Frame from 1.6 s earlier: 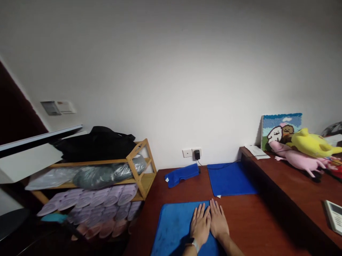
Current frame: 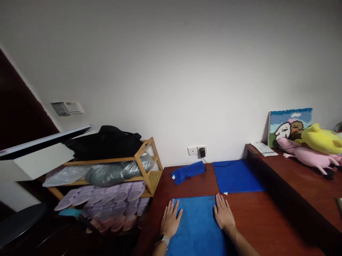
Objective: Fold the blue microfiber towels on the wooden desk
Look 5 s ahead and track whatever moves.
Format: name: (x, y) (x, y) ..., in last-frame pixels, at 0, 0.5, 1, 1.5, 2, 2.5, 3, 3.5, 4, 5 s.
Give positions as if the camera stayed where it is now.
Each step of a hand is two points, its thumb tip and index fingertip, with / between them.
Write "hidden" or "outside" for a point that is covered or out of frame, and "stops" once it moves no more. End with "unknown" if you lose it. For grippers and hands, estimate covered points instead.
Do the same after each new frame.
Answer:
left hand: (182, 209)/(178, 200) (182, 210)/(179, 200) (218, 215)/(217, 202) (183, 225)/(177, 212) (183, 225)/(178, 212) (204, 225)/(200, 209) (188, 239)/(184, 223) (178, 243)/(174, 227) (220, 253)/(217, 231) outside/(168, 242)
right hand: (215, 205)/(217, 195) (217, 212)/(219, 201) (219, 217)/(219, 203) (217, 214)/(220, 202) (219, 230)/(223, 216) (220, 231)/(223, 216) (221, 231)/(222, 216) (223, 249)/(224, 230) (225, 255)/(223, 235) outside/(224, 242)

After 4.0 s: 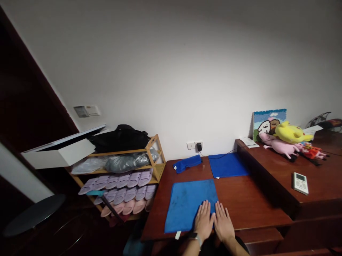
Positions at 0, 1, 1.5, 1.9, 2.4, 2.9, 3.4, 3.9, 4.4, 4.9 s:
left hand: (210, 214)/(209, 202) (175, 223)/(172, 212) (174, 224)/(172, 212) (214, 220)/(213, 207) (176, 223)/(173, 212) (175, 224)/(172, 212) (190, 211)/(188, 200) (187, 201)/(184, 193) (181, 201)/(178, 193) (182, 200)/(179, 192)
right hand: (214, 217)/(214, 205) (214, 221)/(214, 209) (215, 228)/(215, 214) (215, 228)/(213, 217) (215, 229)/(215, 215) (212, 202)/(213, 194) (211, 202)/(212, 193) (211, 202)/(212, 193) (209, 192)/(209, 185) (208, 189)/(210, 182)

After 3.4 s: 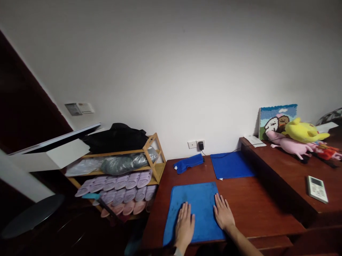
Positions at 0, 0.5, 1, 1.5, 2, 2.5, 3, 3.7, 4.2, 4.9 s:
left hand: (192, 215)/(190, 204) (188, 205)/(185, 195) (183, 204)/(179, 195) (183, 203)/(180, 194) (202, 193)/(200, 185) (181, 193)/(177, 186) (186, 189)/(185, 184) (179, 202)/(175, 194) (180, 202)/(175, 193) (211, 207)/(208, 196)
right hand: (214, 205)/(215, 195) (214, 205)/(215, 196) (212, 195)/(212, 186) (211, 191)/(213, 183) (212, 191)/(213, 183) (211, 190)/(213, 183) (211, 190)/(213, 182) (212, 190)/(213, 182) (213, 200)/(215, 192) (214, 204)/(215, 194)

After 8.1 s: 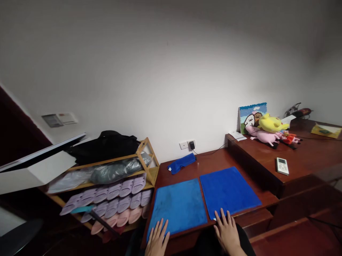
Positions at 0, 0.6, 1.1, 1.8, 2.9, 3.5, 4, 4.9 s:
light blue square towel: (178, 205) (178, 205) (178, 205) (178, 205) outside (249, 237) (229, 164) (231, 191)
left hand: (167, 234)/(167, 220) (160, 245)/(160, 231) (161, 244)/(160, 231) (159, 244)/(160, 235) (162, 247)/(162, 250) (199, 204)/(199, 205) (206, 175)/(206, 175) (214, 218)/(216, 223)
right hand: (216, 225)/(214, 212) (220, 223)/(215, 216) (219, 221)/(216, 218) (210, 225)/(205, 218) (254, 220)/(246, 218) (269, 188)/(265, 189) (257, 163)/(253, 163) (260, 205)/(257, 203)

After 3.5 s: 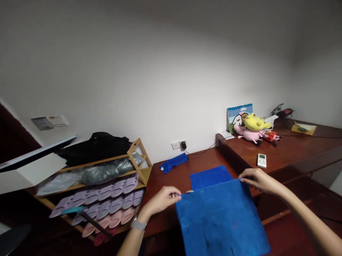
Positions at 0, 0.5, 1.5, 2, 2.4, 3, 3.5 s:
light blue square towel: (220, 220) (212, 161) (215, 186) (215, 187) (213, 179) (211, 165) (208, 158)
left hand: (181, 196)/(182, 198) (191, 171)/(192, 172) (200, 212)/(202, 217) (177, 204)/(179, 201) (161, 200)/(160, 194) (161, 202)/(161, 195) (160, 204)/(161, 195)
right hand: (240, 179)/(239, 181) (237, 159)/(234, 159) (243, 198)/(240, 197) (211, 193)/(211, 185) (209, 185)/(211, 177) (211, 169)/(213, 164) (170, 172)/(169, 167)

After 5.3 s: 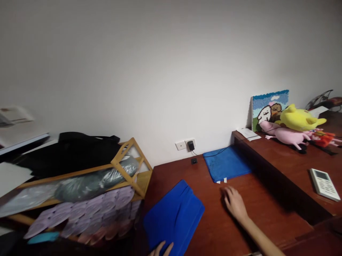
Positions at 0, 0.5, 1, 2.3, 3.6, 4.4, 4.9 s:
long dark blue towel: hidden (179, 235) (185, 254) (209, 242) (205, 224) (209, 224) (209, 224)
right hand: (225, 197)/(221, 192) outside outside (309, 182)/(304, 176) (273, 217)/(267, 212) (236, 193)/(234, 185) (203, 200)/(202, 189)

